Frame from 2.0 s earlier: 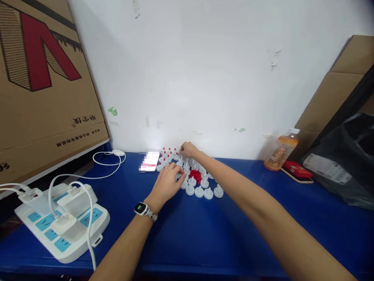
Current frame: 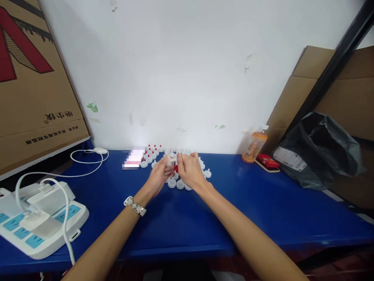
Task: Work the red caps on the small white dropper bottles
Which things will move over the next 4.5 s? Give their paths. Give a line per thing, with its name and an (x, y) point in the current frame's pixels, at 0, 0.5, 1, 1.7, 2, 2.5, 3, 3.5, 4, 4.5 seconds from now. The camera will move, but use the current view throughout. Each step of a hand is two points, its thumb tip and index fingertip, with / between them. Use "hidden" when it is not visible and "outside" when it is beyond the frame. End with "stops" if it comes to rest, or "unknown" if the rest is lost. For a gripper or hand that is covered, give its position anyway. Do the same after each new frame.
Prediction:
white dropper nozzle cap: (170, 166) (170, 166) (169, 175) hidden hidden hidden hidden hidden hidden hidden
right hand: (179, 155)/(180, 167) (179, 160)/(178, 162) (195, 166)/(194, 166) (193, 167)/(194, 164) (194, 171)/(194, 167) (201, 165)/(198, 162) (195, 166)/(195, 165) (192, 163)/(194, 165) (189, 166)/(194, 169) (193, 164)/(195, 164)

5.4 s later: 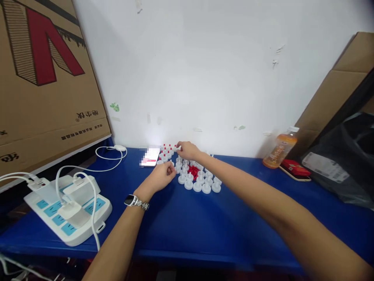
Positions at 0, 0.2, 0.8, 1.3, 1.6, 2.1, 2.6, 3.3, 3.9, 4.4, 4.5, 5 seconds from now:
white dropper nozzle cap: (170, 152) (170, 152) (182, 161) (191, 167) (171, 156) (182, 163) (174, 154) (176, 149) hidden hidden hidden hidden
white dropper nozzle cap: hidden hidden hidden hidden hidden hidden hidden hidden hidden (174, 148) (178, 151) (188, 167)
left hand: (178, 172)/(175, 175) (177, 173)/(173, 176) (188, 164)/(186, 155) (196, 170)/(196, 164) (179, 156)/(178, 158) (188, 166)/(183, 160) (172, 166)/(169, 166) (172, 167)/(170, 170) (175, 167)/(172, 171) (176, 166)/(173, 167) (177, 164)/(175, 160) (193, 170)/(193, 165)
right hand: (178, 151)/(177, 148) (171, 150)/(171, 148) (187, 155)/(189, 161) (194, 156)/(197, 169) (203, 154)/(206, 164) (185, 160)/(184, 159) (176, 151)/(175, 152) (177, 147)/(176, 148) (179, 146)/(181, 144) (176, 144)/(177, 144) (180, 148)/(179, 149) (194, 164)/(195, 170)

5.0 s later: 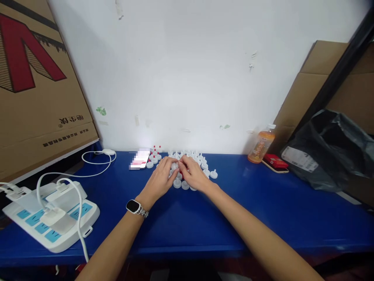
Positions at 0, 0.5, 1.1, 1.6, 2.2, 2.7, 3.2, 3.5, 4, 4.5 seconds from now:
white dropper nozzle cap: (174, 166) (178, 168) (164, 165) (172, 168) (164, 154) hidden hidden hidden hidden hidden
white dropper nozzle cap: hidden hidden hidden hidden hidden (158, 156) (163, 161) (173, 165) (173, 166) (168, 156)
left hand: (178, 169)/(179, 165) (181, 172)/(182, 168) (168, 160)/(167, 167) (178, 171)/(174, 165) (160, 169)/(158, 169) (160, 171)/(159, 174) (167, 164)/(163, 156) (176, 169)/(177, 162) (176, 170)/(175, 162) (167, 167)/(161, 162)
right hand: (180, 164)/(181, 169) (180, 157)/(183, 170) (187, 153)/(189, 163) (175, 162)/(174, 164) (167, 152)/(165, 152) (157, 154)/(159, 153) (167, 154)/(170, 159) (176, 159)/(181, 169) (183, 165)/(185, 166) (170, 153)/(170, 154)

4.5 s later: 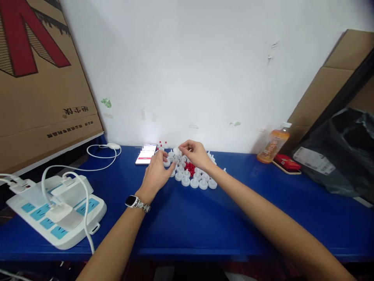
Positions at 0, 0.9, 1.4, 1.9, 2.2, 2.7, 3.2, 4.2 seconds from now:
white dropper nozzle cap: (177, 151) (169, 148) hidden hidden hidden hidden hidden hidden
white dropper nozzle cap: hidden hidden (160, 157) (155, 161) (163, 155) (185, 164) (182, 166) hidden
left hand: (175, 163)/(169, 158) (165, 171)/(163, 174) (161, 170)/(159, 173) (155, 169)/(152, 170) (167, 160)/(163, 153) (189, 168)/(190, 163) (184, 159)/(185, 168) (186, 162)/(187, 166)
right hand: (179, 148)/(179, 150) (171, 146)/(169, 146) (169, 151)/(168, 151) (155, 157)/(155, 157) (166, 152)/(167, 154) (189, 158)/(194, 167) (186, 156)/(189, 168) (186, 159)/(188, 170)

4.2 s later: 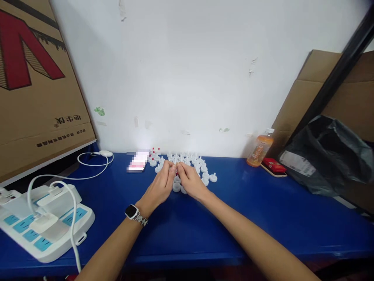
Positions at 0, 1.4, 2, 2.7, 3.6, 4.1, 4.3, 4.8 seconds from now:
white dropper nozzle cap: hidden hidden (152, 162) (164, 169) (168, 168) (168, 165) (169, 154) hidden
left hand: (175, 169)/(176, 172) (152, 183)/(149, 182) (153, 182)/(153, 179) (168, 172)/(167, 163) (173, 170)/(171, 165) (170, 174)/(164, 165) (159, 171)/(157, 168) (159, 174)/(157, 170)
right hand: (175, 166)/(178, 176) (161, 163)/(160, 165) (153, 161)/(154, 158) (168, 163)/(169, 167) (183, 165)/(186, 169) (172, 160)/(172, 161) (171, 150)/(169, 150) (162, 153)/(162, 153)

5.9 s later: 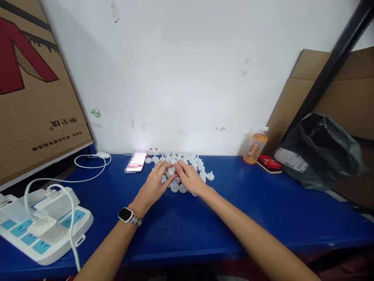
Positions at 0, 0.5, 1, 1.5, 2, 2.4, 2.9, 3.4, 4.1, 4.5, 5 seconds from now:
white dropper nozzle cap: (171, 171) (167, 166) (167, 169) (149, 163) hidden hidden hidden hidden hidden hidden hidden
white dropper nozzle cap: hidden hidden hidden hidden (146, 161) (160, 164) (172, 172) (170, 171) hidden hidden hidden
left hand: (176, 174)/(176, 167) (171, 170)/(171, 163) (172, 172)/(166, 162) (146, 178)/(147, 177) (147, 179)/(148, 178) (159, 170)/(155, 162) (175, 177)/(175, 168) (173, 174)/(172, 166) (159, 171)/(154, 166) (161, 173)/(157, 169) (159, 172)/(158, 168)
right hand: (177, 165)/(180, 173) (191, 153)/(192, 164) (169, 166)/(171, 166) (152, 160)/(150, 162) (145, 157)/(146, 155) (161, 158)/(163, 162) (178, 166)/(184, 177) (178, 164)/(178, 164) (162, 148)/(161, 149) (158, 149)/(159, 150) (155, 147)/(157, 146)

